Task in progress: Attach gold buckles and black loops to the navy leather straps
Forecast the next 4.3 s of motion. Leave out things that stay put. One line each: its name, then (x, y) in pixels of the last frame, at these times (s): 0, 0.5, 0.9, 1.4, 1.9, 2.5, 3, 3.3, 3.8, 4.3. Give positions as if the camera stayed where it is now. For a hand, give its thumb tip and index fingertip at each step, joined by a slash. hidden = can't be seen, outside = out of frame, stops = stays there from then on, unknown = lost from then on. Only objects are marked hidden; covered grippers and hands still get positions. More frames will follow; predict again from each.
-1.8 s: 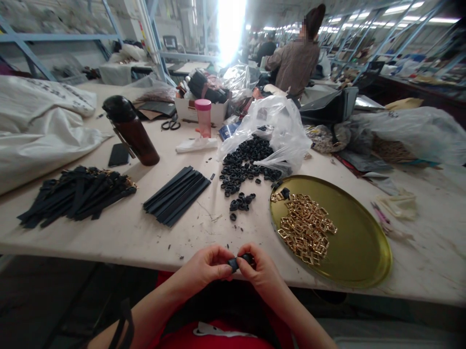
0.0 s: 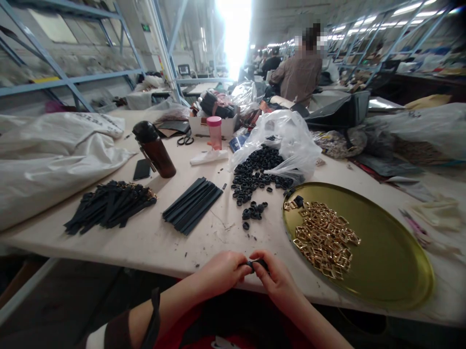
navy leather strap with gold buckle: (250, 265) (243, 254) (243, 250) (245, 253) (248, 253) (236, 247) (235, 246) stops
navy leather strap: hidden hidden hidden hidden hidden hidden (209, 203) (210, 216) (212, 245) (221, 253)
left hand: (251, 268)/(247, 280) (244, 258)/(241, 265) (242, 257)/(241, 266) (246, 256)/(243, 261) (248, 257)/(246, 258) (203, 212)/(203, 213) (206, 213)/(204, 213) (219, 242)/(223, 242) (225, 225)/(228, 223) (230, 247)/(235, 244)
right hand: (254, 264)/(251, 261) (250, 255)/(247, 252) (248, 251)/(245, 249) (253, 252)/(250, 246) (252, 251)/(249, 248) (260, 239)/(257, 239) (261, 240)/(258, 240) (254, 232)/(249, 235) (241, 239)/(240, 242) (248, 225)/(247, 222)

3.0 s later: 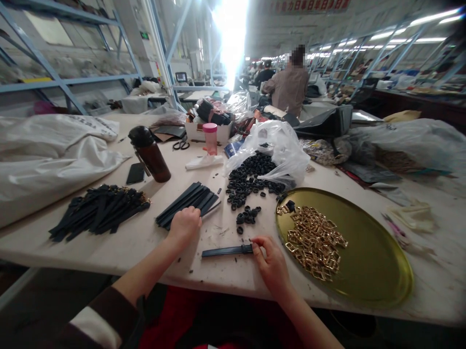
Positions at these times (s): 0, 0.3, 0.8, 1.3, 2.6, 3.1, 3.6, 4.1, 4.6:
navy leather strap: (204, 208) (205, 221) (206, 250) (215, 258) (239, 256) (243, 253) (246, 255) (246, 250) (250, 257)
small black loop: hidden hidden hidden (242, 226) (244, 243) (247, 245) (249, 250) (248, 248) hidden
left hand: (200, 218)/(199, 219) (213, 247)/(218, 247) (219, 230)/(222, 228) (224, 252)/(229, 249) (242, 256)/(246, 268) (245, 257)/(245, 271) (248, 260)/(249, 272) (248, 261)/(243, 241) (248, 261)/(246, 268)
right hand: (255, 245)/(252, 245) (247, 236)/(243, 239) (235, 243)/(234, 247) (242, 230)/(242, 227) (249, 241)/(247, 238) (251, 239)/(250, 234) (253, 248)/(249, 242) (253, 253)/(255, 237) (313, 238)/(312, 240)

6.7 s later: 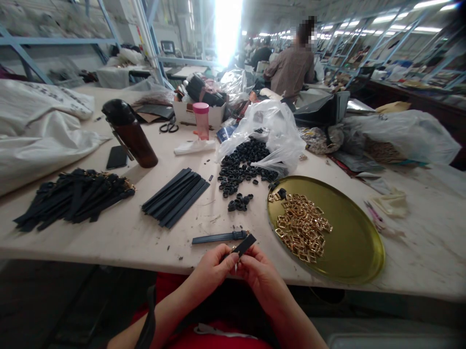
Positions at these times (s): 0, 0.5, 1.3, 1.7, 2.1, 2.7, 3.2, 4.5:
navy leather strap: (241, 248) (240, 255) (242, 258) (237, 253) (235, 243) (232, 237) (235, 243) (228, 257)
gold buckle with navy tab: (282, 194) (282, 194) (282, 194) (282, 190) (278, 197) (245, 233) (244, 238) (238, 250)
left hand: (239, 253)/(235, 266) (239, 256)/(233, 268) (243, 256)/(240, 262) (241, 252)/(234, 260) (239, 241)/(233, 249) (239, 239)/(235, 246) (237, 247)/(241, 246) (235, 261)/(236, 259)
right hand: (238, 257)/(238, 251) (242, 258)/(242, 260) (284, 219)/(284, 223) (285, 194)/(284, 192) (280, 204)/(273, 198) (249, 226)/(240, 231) (245, 236)/(237, 240) (237, 248)/(244, 255)

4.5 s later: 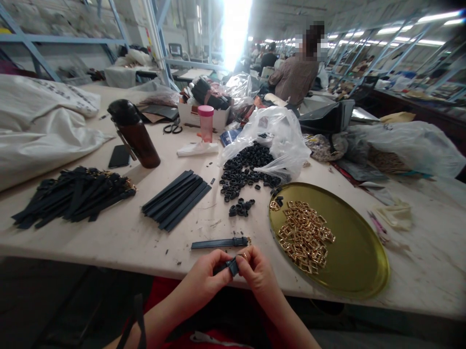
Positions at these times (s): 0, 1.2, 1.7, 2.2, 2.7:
navy leather strap: (228, 266) (234, 281) (234, 287) (237, 280) (224, 235)
gold buckle with navy tab: (239, 259) (246, 277) (246, 280) hidden hidden
left hand: (236, 270)/(237, 268) (235, 287)/(239, 274) (236, 289)/(228, 307) (240, 286)/(236, 306) (218, 234)/(216, 235)
right hand: (238, 257)/(245, 263) (238, 278)/(238, 281) (243, 281)/(241, 286) (243, 276)/(241, 279) (236, 234)/(235, 236)

